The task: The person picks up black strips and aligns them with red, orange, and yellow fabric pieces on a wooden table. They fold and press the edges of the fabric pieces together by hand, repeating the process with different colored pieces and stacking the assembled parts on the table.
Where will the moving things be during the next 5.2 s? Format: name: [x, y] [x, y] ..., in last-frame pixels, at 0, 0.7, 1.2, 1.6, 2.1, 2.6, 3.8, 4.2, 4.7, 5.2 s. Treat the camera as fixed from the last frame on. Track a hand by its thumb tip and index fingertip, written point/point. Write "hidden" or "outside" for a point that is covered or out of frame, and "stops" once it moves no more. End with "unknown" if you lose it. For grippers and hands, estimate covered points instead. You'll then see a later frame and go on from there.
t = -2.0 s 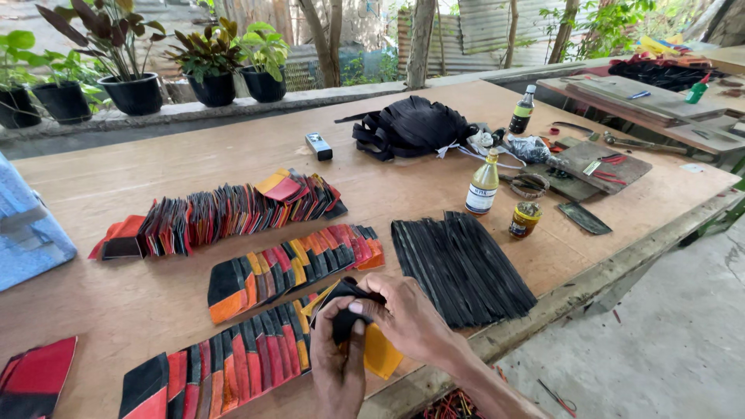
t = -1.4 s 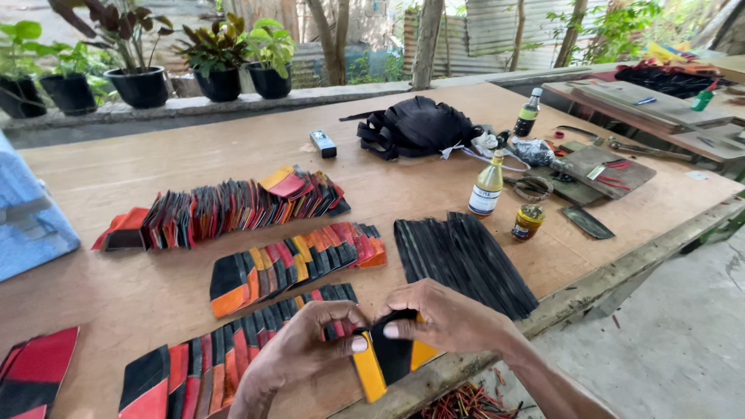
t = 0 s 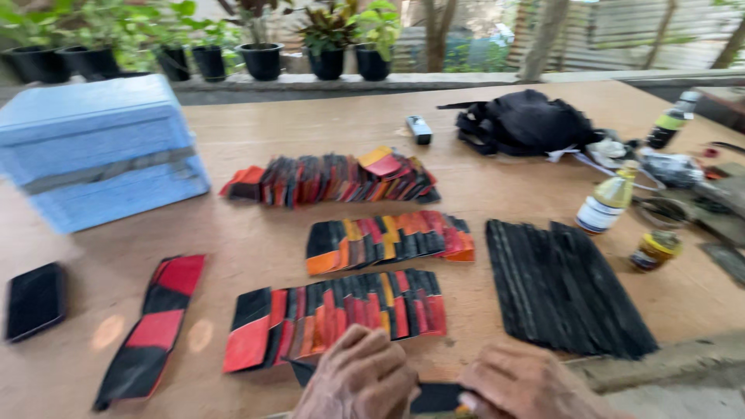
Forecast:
yellow and black patchwork piece: [425, 398] [162, 292] [157, 307] hidden hidden hidden hidden hidden [329, 245] [329, 245]
black strip: hidden hidden hidden hidden hidden hidden [556, 238] [539, 267] [516, 285] [466, 328]
left hand: [406, 389]/[401, 381] [135, 296]/[132, 287] [173, 320]/[162, 297] unknown
right hand: [467, 404]/[472, 383] [357, 308]/[371, 277] [374, 355]/[379, 341] [423, 329]/[422, 316] [509, 242]/[514, 238] [554, 256]/[566, 250] [565, 264]/[572, 252] [558, 247]/[560, 229] [523, 274]/[529, 271] [554, 257]/[555, 255]

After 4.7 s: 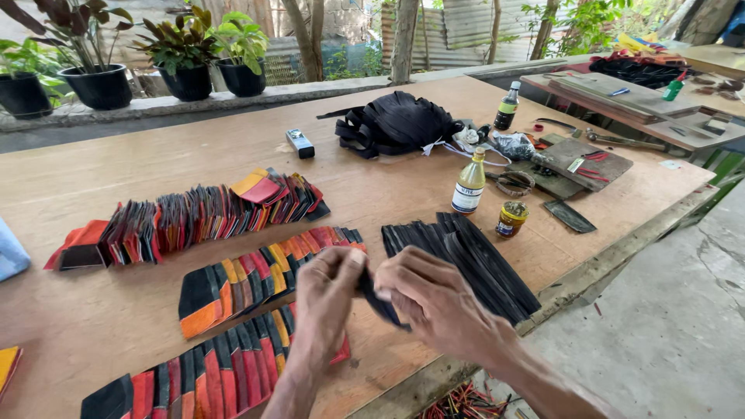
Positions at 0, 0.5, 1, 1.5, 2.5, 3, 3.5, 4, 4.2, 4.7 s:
black strip: [380, 304] outside [365, 363] [414, 349] [417, 337] [351, 368] [403, 314] [446, 311] [422, 326] [377, 335]
red and black fabric piece: hidden hidden hidden hidden [336, 331] [333, 338] [337, 334] [323, 299] [345, 338] [377, 383]
left hand: [354, 247]/[365, 256] [164, 343]/[192, 308] [359, 304]/[356, 296] [319, 303]/[330, 289] [373, 373]/[366, 341] [309, 379]/[323, 342] [360, 380]/[356, 349] [305, 289]/[311, 283] [327, 307]/[327, 278] [353, 338]/[359, 322]
right hand: [380, 293]/[384, 288] [431, 248]/[432, 246] [411, 259]/[402, 255] [384, 297]/[379, 306] [396, 314]/[391, 310] [368, 371]/[357, 358] [402, 324]/[394, 322] [452, 296]/[441, 289] [413, 310]/[406, 306] [378, 332]/[376, 329]

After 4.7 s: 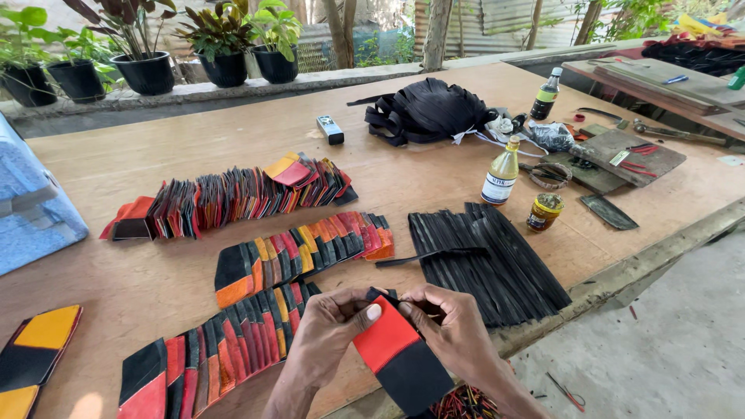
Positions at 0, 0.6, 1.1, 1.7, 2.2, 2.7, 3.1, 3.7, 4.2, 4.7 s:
red and black fabric piece: [399, 354] [393, 356] [386, 360] [391, 354] [380, 338] [375, 334] [374, 328] [368, 314] [363, 306] [364, 306]
left hand: [378, 311]/[384, 296] [374, 309]/[379, 300] [372, 308]/[377, 301] [377, 301]/[380, 297] [380, 317]/[362, 300] [375, 306]/[372, 281] [384, 304]/[369, 271] [387, 304]/[356, 256] [390, 309]/[343, 249] [393, 316]/[345, 252]
right hand: [403, 307]/[400, 304] [399, 310]/[393, 294] [396, 317]/[391, 304] [400, 316]/[393, 301] [393, 308]/[389, 299] [391, 309]/[384, 296] [396, 311]/[391, 298] [403, 314]/[397, 298] [406, 322]/[397, 311] [409, 329]/[401, 320]

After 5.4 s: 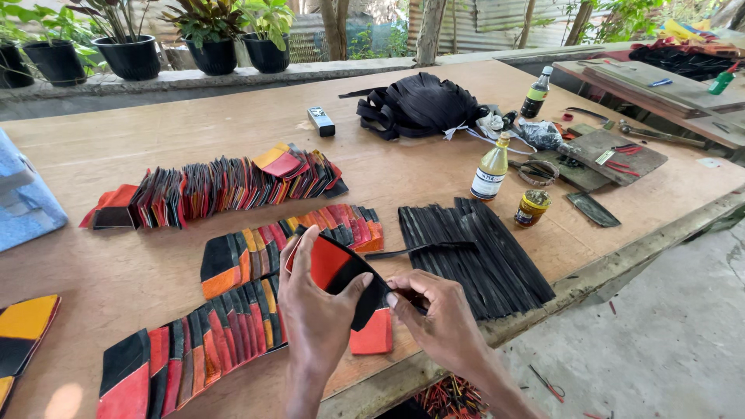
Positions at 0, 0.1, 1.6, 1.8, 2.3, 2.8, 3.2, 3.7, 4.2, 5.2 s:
black strip: [382, 279] [382, 269] [357, 276] [351, 289] [341, 285] [343, 314] [287, 287] [325, 285] [335, 301] [342, 305]
red and black fabric piece: [341, 276] [342, 276] [341, 305] [352, 323] [328, 313] [330, 322] [279, 330] [309, 323] [314, 347] [316, 359]
red and black fabric piece: [374, 329] [374, 329] [374, 329] [374, 329] [374, 329] [374, 329] [374, 352] [387, 359] [359, 379] [355, 385]
left hand: [366, 279]/[309, 231] [344, 270]/[307, 233] [334, 296]/[290, 255] [338, 293]/[335, 274] [299, 269]/[299, 264] [340, 311]/[344, 304] [292, 299]/[292, 285] [336, 296]/[331, 286] [342, 325]/[348, 309] [347, 334]/[349, 325]
right hand: [389, 295]/[392, 282] [389, 280]/[397, 278] [367, 301]/[368, 266] [349, 300]/[357, 292] [369, 310]/[378, 310] [361, 304]/[361, 291] [415, 365]/[390, 352] [375, 320]/[381, 315] [354, 325]/[359, 313] [356, 332]/[357, 320]

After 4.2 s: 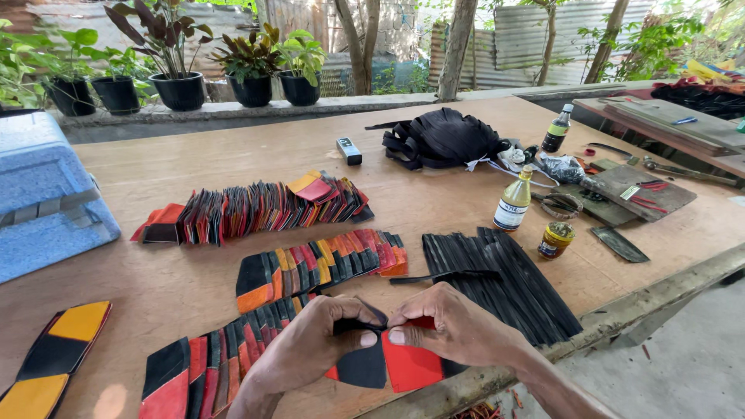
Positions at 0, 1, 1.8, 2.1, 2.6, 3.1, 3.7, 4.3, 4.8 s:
black strip: [370, 319] [376, 323] [377, 330] [378, 344] [371, 367] [372, 367] [367, 337] [363, 331] [368, 340]
red and black fabric piece: [349, 362] [351, 374] [331, 354] [302, 327] [342, 405] [342, 407] [342, 338] hidden hidden
red and black fabric piece: [427, 360] [426, 367] [396, 374] [400, 392] [417, 409] [412, 409] [395, 394] [344, 387] [339, 382]
left hand: [377, 342]/[382, 328] [381, 351]/[382, 343] [370, 344]/[368, 336] [363, 363]/[369, 354] [372, 380]/[363, 373] [367, 376]/[369, 365] [357, 344]/[345, 317] [353, 373]/[351, 337] [350, 356]/[344, 322]
right hand: [389, 341]/[391, 332] [390, 348]/[390, 338] [376, 346]/[379, 340] [382, 357]/[370, 324] [380, 367]/[379, 363] [382, 368]/[381, 363] [381, 350]/[391, 347] [372, 359]/[361, 341] [369, 351]/[361, 334]

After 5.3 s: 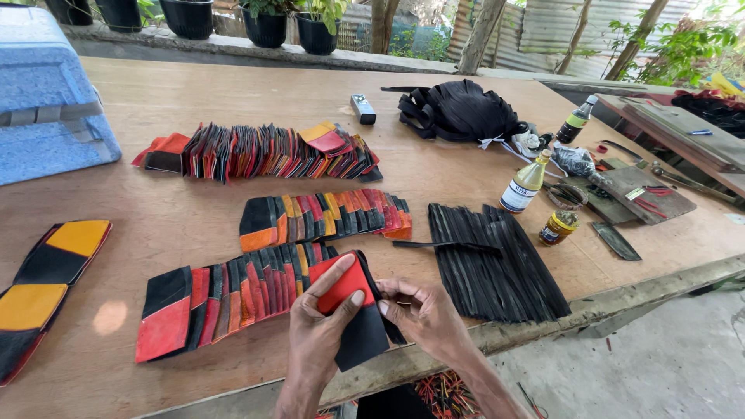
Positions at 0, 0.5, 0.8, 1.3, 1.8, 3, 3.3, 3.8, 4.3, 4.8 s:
black strip: [371, 279] [366, 277] [367, 277] [370, 274] [378, 279] [367, 266] [362, 269] [364, 270] [361, 299] [386, 313]
red and black fabric piece: hidden hidden hidden hidden hidden hidden hidden hidden [305, 335] [354, 345]
red and black fabric piece: [350, 310] [349, 301] [347, 296] [348, 289] [354, 296] [347, 283] [340, 285] [358, 303] [397, 329] [428, 347]
left hand: [364, 295]/[349, 257] [368, 295]/[342, 248] [371, 298]/[336, 243] [378, 306]/[330, 237] [381, 310]/[353, 244] [373, 291]/[323, 248] [347, 284]/[312, 243] [359, 305]/[347, 282] [334, 322]/[336, 306] [383, 332]/[385, 315]
right hand: [379, 308]/[371, 286] [382, 312]/[374, 293] [386, 315]/[374, 295] [391, 318]/[381, 304] [397, 324]/[392, 315] [388, 299]/[388, 309] [411, 282]/[389, 285] [374, 285]/[385, 291] [381, 318]/[380, 306] [396, 327]/[397, 316]

